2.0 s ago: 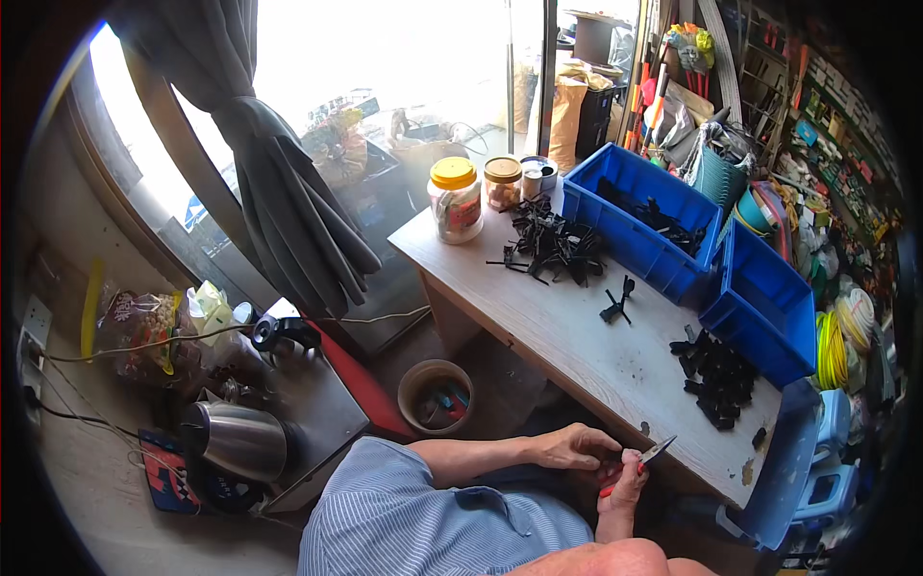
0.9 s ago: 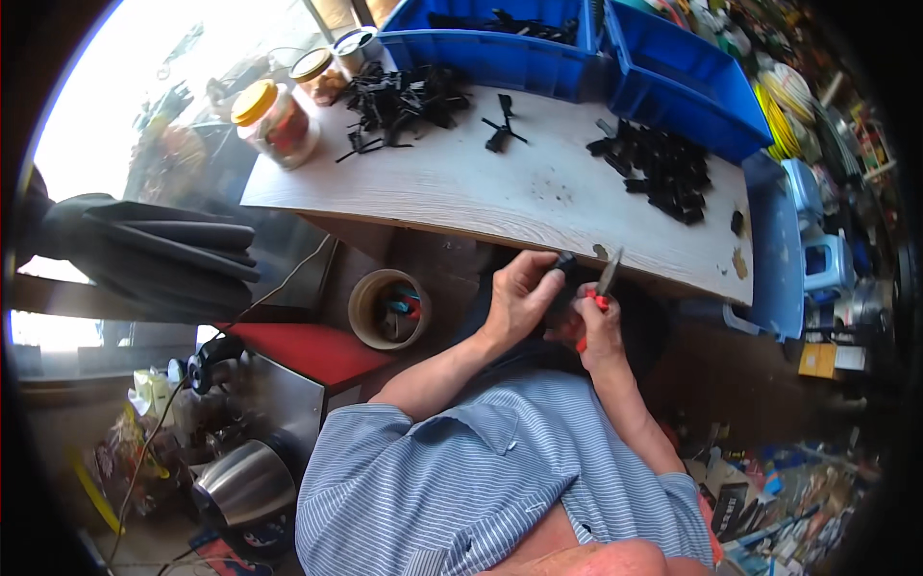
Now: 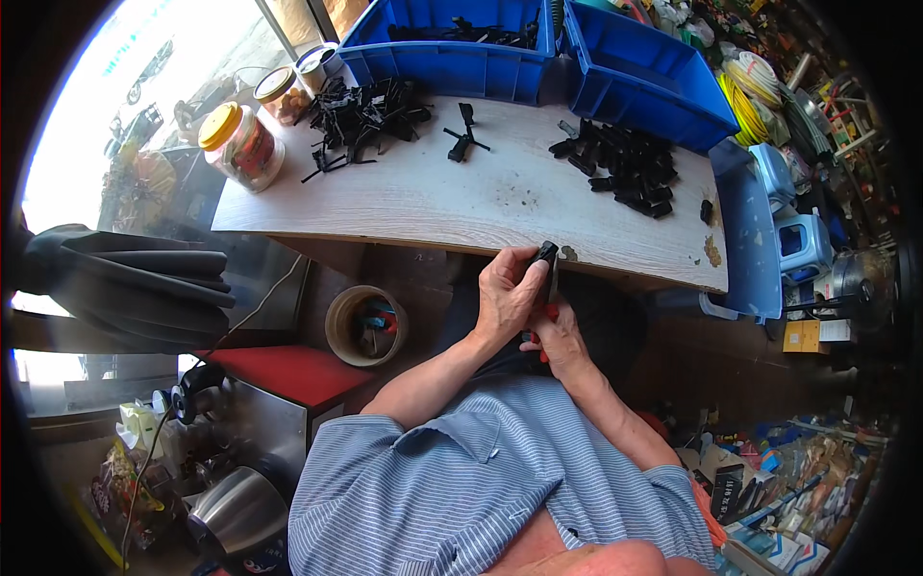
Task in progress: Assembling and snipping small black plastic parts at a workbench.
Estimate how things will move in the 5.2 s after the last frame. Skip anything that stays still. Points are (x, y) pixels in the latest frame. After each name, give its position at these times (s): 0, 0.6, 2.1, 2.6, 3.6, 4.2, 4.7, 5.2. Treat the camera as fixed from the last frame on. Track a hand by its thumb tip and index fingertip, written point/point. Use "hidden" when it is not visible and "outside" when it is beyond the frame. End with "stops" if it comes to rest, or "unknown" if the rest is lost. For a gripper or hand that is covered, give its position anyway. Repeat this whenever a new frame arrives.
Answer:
red-handled snips: (552, 302) (551, 303) (575, 295) (579, 300) (587, 286) (586, 294) (581, 302) (579, 298)
small black plastic part: (547, 255) (546, 256) (604, 181) hidden hidden hidden hidden hidden
small black plastic part: (459, 148) (459, 148) (459, 148) (455, 141) hidden (549, 310) (549, 328) (551, 324)
left hand: (542, 263)/(539, 253) (544, 265)/(540, 256) (612, 193)/(601, 173) (464, 152)/(464, 134) (540, 248)/(537, 241) (549, 285)/(548, 275) (549, 299)/(558, 298) (549, 304)/(555, 303)
right hand: (527, 309)/(527, 292) (533, 315)/(527, 296) (554, 309)/(555, 301) (561, 304)/(557, 303) (561, 284)/(558, 283) (559, 298)/(563, 289) (555, 308)/(559, 308) (558, 307)/(561, 299)

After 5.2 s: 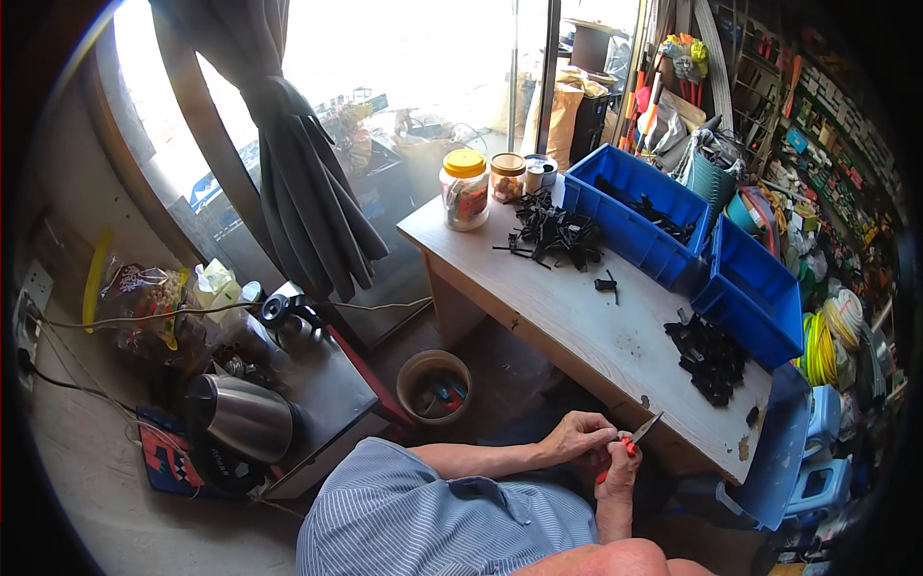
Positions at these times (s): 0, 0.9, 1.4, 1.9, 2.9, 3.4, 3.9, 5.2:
red-handled snips: (632, 442) (628, 442) (623, 442) (626, 443) (631, 440) (627, 443) (614, 442) (598, 442)
small black plastic part: (607, 445) (601, 443) (597, 446) (598, 444) (596, 445) (595, 444) (605, 401) (613, 401)
left hand: (613, 431)/(615, 435) (608, 432)/(612, 436) (607, 429)/(601, 434) (603, 428)/(603, 436) (594, 459)/(610, 436) (600, 447)/(599, 438) (601, 410)/(601, 403) (610, 409)/(610, 403)
right hand: (613, 442)/(618, 438) (610, 441)/(614, 437) (602, 441)/(608, 442) (607, 437)/(609, 443) (617, 433)/(615, 437) (615, 433)/(608, 433) (597, 442)/(593, 442) (581, 443)/(580, 435)

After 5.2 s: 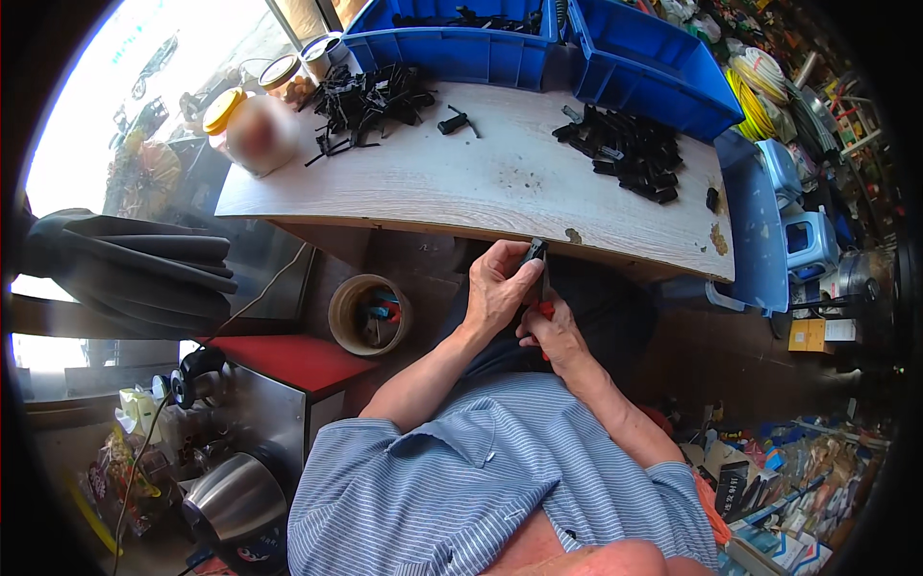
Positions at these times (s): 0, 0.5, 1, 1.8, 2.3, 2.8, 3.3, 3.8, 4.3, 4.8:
red-handled snips: (545, 300) (551, 299) (573, 298) (578, 296) (582, 293) (598, 288) (592, 289) (586, 287) (580, 288) (592, 282)
small black plastic part: (534, 253) (549, 250) (571, 239) hidden hidden hidden hidden hidden hidden hidden
small black plastic part: (453, 124) (453, 124) (453, 124) (448, 107) (499, 166) (559, 272) (548, 284) (554, 298) stops
left hand: (536, 261)/(533, 252) (552, 259)/(547, 252) (571, 248)/(569, 243) (468, 127)/(465, 103) (509, 172)/(510, 163) (563, 257)/(559, 249) (554, 266)/(553, 256) (556, 273)/(562, 274) (554, 277)/(553, 284) (548, 280)/(555, 280)
right hand: (527, 311)/(522, 299) (533, 309)/(527, 305) (552, 302)/(545, 306) (562, 302)/(556, 297) (561, 296)/(560, 294) (573, 285)/(572, 279) (568, 291)/(572, 278) (566, 291)/(568, 282) (554, 292)/(562, 293) (568, 282)/(572, 283)

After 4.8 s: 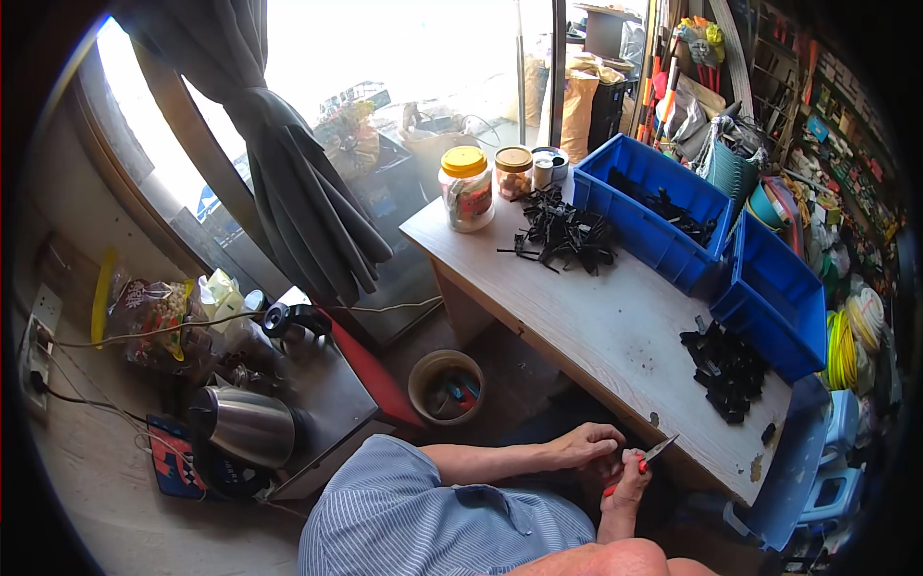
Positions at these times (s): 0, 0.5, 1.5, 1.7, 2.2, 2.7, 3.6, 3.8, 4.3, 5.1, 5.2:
red-handled snips: (645, 461) (640, 457) (621, 451) (617, 457) (615, 458) (614, 459) (623, 467) (630, 464) (624, 463) stops
small black plastic part: (611, 456) (605, 458) (630, 409) (638, 418) (638, 419) (636, 420) (654, 414) (717, 364) hidden hidden hidden
left hand: (615, 442)/(619, 446) (600, 468)/(621, 446) (623, 416)/(625, 410) (628, 424)/(630, 416) (630, 425)/(631, 419) (630, 426)/(629, 420) (646, 421)/(644, 414) (709, 376)/(705, 359) (649, 439)/(651, 409) (573, 257)/(579, 236) (577, 265)/(585, 247)
right hand: (627, 452)/(629, 455) (626, 448)/(626, 449) (605, 446)/(602, 441) (601, 451)/(601, 442) (598, 456)/(601, 441) (598, 455)/(600, 443) (610, 462)/(607, 457) (611, 464)/(613, 457) (614, 455)/(611, 450) (607, 460)/(598, 468) (608, 459)/(598, 468)

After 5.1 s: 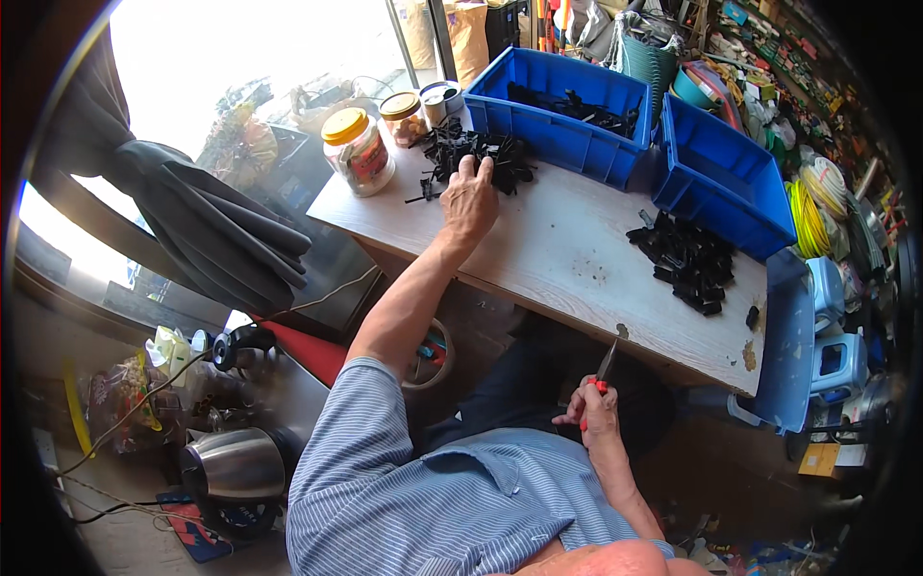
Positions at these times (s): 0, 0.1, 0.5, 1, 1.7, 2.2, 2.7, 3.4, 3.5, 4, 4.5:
red-handled snips: (600, 382) (600, 381) (601, 383) (600, 387) (592, 394) (613, 377) (620, 375) (616, 378) (616, 379) (615, 384) (628, 379)
small black plastic part: hidden hidden (529, 221) (539, 228) (519, 234) (557, 330) (588, 357) (588, 381) (587, 382) (590, 387) (594, 377)
left hand: (489, 185)/(489, 161) (495, 191)/(498, 170) (528, 229)/(539, 212) (536, 242)/(549, 223) (528, 234)/(530, 224) (562, 326)/(566, 309) (585, 351)/(589, 334) (595, 363)/(593, 374) (594, 368)/(592, 377) (598, 371)/(594, 377) (589, 371)/(599, 370)
right hand: (587, 383)/(581, 394) (588, 383)/(581, 394) (586, 385)/(580, 392) (584, 392)/(583, 392) (575, 401)/(574, 399) (589, 376)/(585, 375) (600, 370)/(604, 365) (596, 377)/(598, 376) (594, 379)/(595, 377) (593, 380)/(596, 381) (608, 372)/(608, 374)

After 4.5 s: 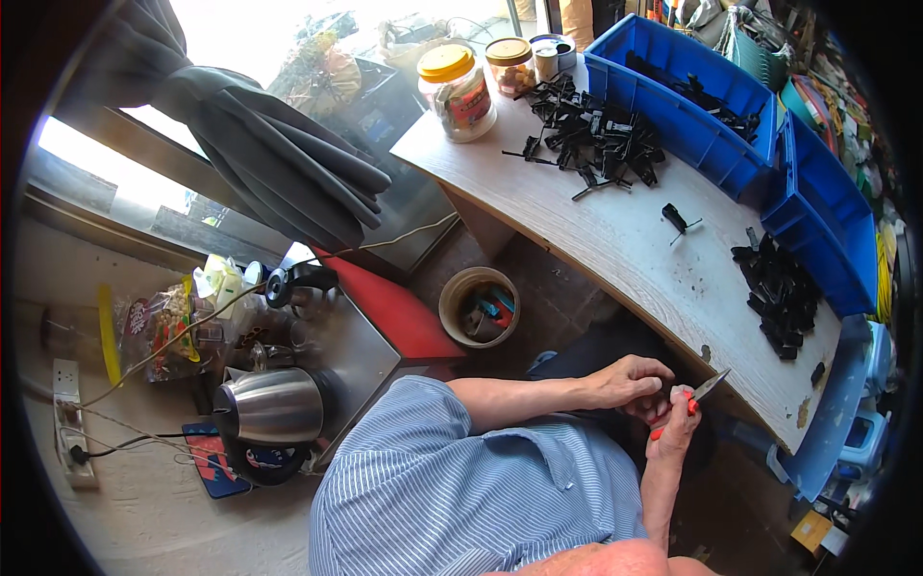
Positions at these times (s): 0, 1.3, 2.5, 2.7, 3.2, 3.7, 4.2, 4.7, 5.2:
red-handled snips: (692, 400) (688, 395) (668, 394) (666, 396) (681, 398) (689, 406) (694, 399) stops
small black plastic part: (662, 390) (663, 382) (692, 352) (692, 352) (727, 351) hidden hidden hidden hidden
small black plastic part: (674, 217) (674, 217) (674, 217) (674, 217) (674, 217) (680, 216) (694, 298) (679, 375) (667, 389)
left hand: (660, 383)/(668, 383) (652, 390)/(657, 373) (684, 358)/(683, 346) (683, 359)/(683, 350) (723, 356)/(726, 339) (686, 241)/(695, 217) (702, 304)/(700, 305) (689, 361)/(689, 365) (681, 371)/(674, 384)
right hand: (676, 387)/(675, 389) (678, 383)/(667, 388) (649, 392)/(652, 379) (648, 391)/(648, 382) (673, 388)/(664, 387) (671, 401)/(672, 394) (679, 389)/(675, 386) (686, 386)/(689, 377) (676, 384)/(677, 383)

